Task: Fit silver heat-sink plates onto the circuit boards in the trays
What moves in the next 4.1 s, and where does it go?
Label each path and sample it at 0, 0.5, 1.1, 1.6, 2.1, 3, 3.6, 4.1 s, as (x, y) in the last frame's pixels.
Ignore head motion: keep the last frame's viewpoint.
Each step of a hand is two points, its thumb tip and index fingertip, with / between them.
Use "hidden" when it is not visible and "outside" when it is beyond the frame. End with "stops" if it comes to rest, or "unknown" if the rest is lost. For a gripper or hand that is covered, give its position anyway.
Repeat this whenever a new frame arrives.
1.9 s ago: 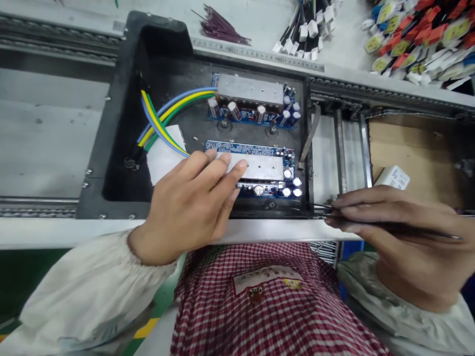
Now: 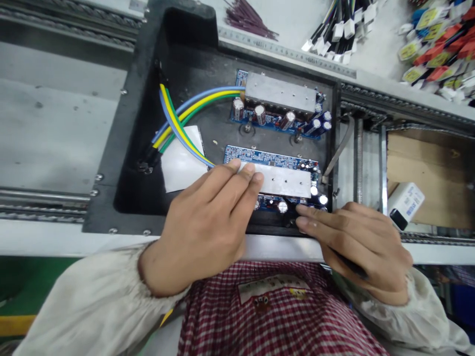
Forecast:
black tweezers: (338, 249) (316, 269) (318, 263) (347, 229) (361, 199) (289, 184) (290, 185) hidden
left hand: (243, 206)/(262, 177) (247, 206)/(262, 177) (249, 209)/(261, 179) (247, 206)/(258, 183) (245, 206)/(265, 182) (239, 211)/(279, 185) (243, 212)/(265, 182) (246, 182)/(239, 193)
right hand: (321, 236)/(300, 226) (310, 251)/(287, 234) (317, 256)/(287, 235) (324, 226)/(301, 219) (329, 201)/(319, 178) (285, 202)/(284, 180) (284, 208)/(278, 179) unknown

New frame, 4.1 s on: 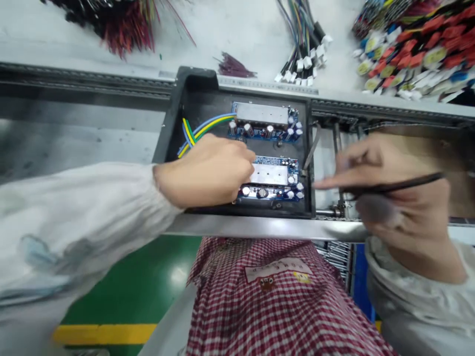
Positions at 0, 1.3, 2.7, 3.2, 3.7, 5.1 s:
black tweezers: (390, 187) (288, 220) (287, 221) (281, 219) hidden (273, 178)
left hand: (237, 173)/(234, 182) (272, 174)/(265, 172) (272, 173)/(263, 173) (273, 172)/(266, 169) (272, 170)/(267, 167) (270, 168)/(253, 168)
right hand: (354, 194)/(321, 192) (278, 203)/(270, 202) (271, 201)/(274, 210) (262, 195)/(275, 208) unknown

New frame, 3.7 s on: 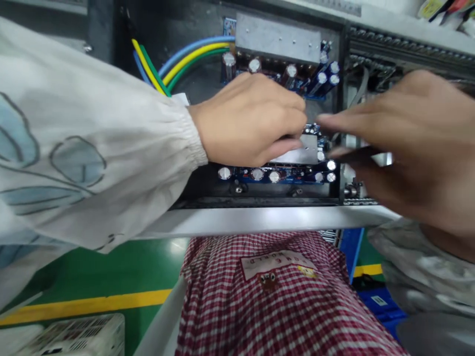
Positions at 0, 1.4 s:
left hand: (297, 143)/(283, 138) (294, 141)/(264, 140)

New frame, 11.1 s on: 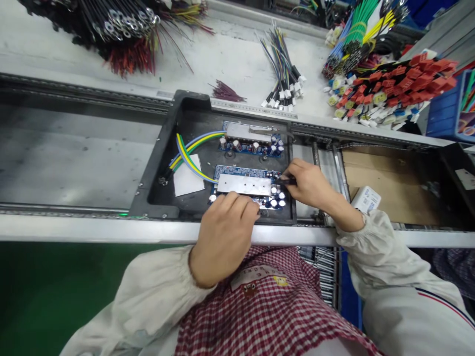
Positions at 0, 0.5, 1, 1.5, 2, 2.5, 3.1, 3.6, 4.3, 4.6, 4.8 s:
black tray with two circuit boards: (220, 165) (220, 165) (220, 165) (220, 165) (220, 165) (220, 165) (220, 165) (218, 166) (143, 165) (111, 160) (101, 155)
black tweezers: (288, 180) (290, 176) (267, 236) (268, 207) (263, 213) (261, 213) (261, 209) (267, 211) hidden hidden hidden
bundle of multicolored wires with white connectors: (282, 71) (282, 71) (282, 71) (282, 71) (282, 71) (282, 71) (282, 71) (282, 71) (280, 74) (285, 68) (290, 33)
small brown cylindrical capacitor: (251, 214) (252, 224) (265, 248) hidden hidden hidden hidden hidden hidden hidden hidden
left hand: (256, 214)/(255, 214) (250, 219)/(249, 217) (242, 253)/(244, 239) (219, 198)/(232, 189) (160, 200)/(184, 192) (160, 199)/(180, 199) (158, 197)/(179, 197) (152, 200)/(163, 211) (9, 186)/(36, 195) outside outside
right hand: (287, 180)/(283, 179) (287, 180)/(281, 178) (263, 242)/(259, 234) (269, 209)/(260, 199) (260, 208)/(256, 200) (255, 206)/(258, 202) (252, 208)/(257, 201) (253, 202)/(258, 194) (278, 72)/(286, 72) (277, 66)/(288, 66) (279, 35)/(294, 30)

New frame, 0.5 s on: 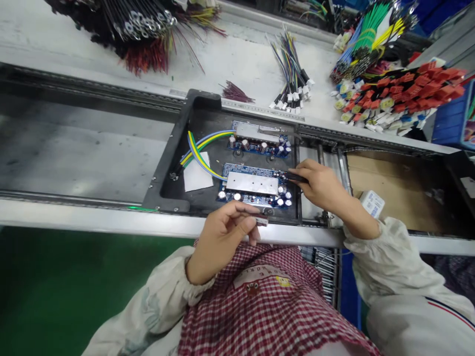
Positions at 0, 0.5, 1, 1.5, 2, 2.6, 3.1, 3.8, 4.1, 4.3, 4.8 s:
black tray with two circuit boards: (229, 161) (229, 161) (229, 161) (229, 161) (229, 161) (229, 161) (226, 164) (154, 161) (123, 154) (115, 149) (124, 156)
black tweezers: (297, 177) (276, 233) (275, 206) (270, 211) (268, 212) (268, 208) (276, 209) hidden hidden hidden hidden
bundle of multicolored wires with white connectors: (291, 74) (291, 74) (291, 74) (291, 74) (291, 74) (291, 74) (291, 74) (289, 78) (295, 72) (302, 39) outside
small brown cylindrical capacitor: (260, 222) (272, 245) hidden hidden hidden hidden hidden hidden hidden hidden hidden
left hand: (259, 216)/(258, 215) (251, 248)/(253, 236) (229, 195)/(240, 187) (173, 194)/(196, 188) (173, 193)/(192, 194) (171, 191)/(191, 192) (165, 194)/(175, 205) (34, 175)/(57, 185) (5, 160)/outside outside unknown
right hand: (294, 181)/(288, 179) (271, 239)/(268, 231) (276, 208)/(267, 198) (268, 206)/(263, 199) (263, 205)/(265, 201) (260, 206)/(264, 200) (262, 201)/(267, 192) (287, 76)/(295, 77) (287, 70)/(298, 71) (291, 40)/(306, 36) outside

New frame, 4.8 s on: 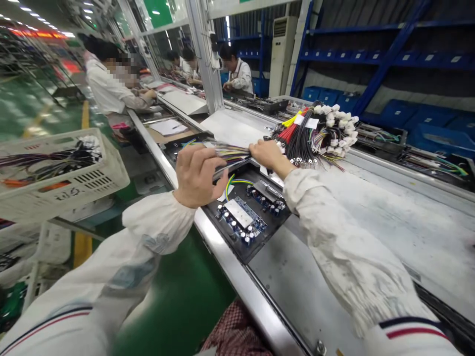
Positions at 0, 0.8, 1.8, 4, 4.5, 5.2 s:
black tray with two circuit boards: (249, 211) (249, 211) (235, 190) hidden hidden hidden
bundle of multicolored wires with white connectors: (234, 155) (236, 176) (222, 164) hidden hidden hidden
left hand: (229, 170)/(226, 160) (226, 191)/(223, 183) (205, 173)/(202, 164) unknown
right hand: (254, 150)/(253, 149) (253, 171)/(251, 168) (239, 212)/(241, 223) unknown

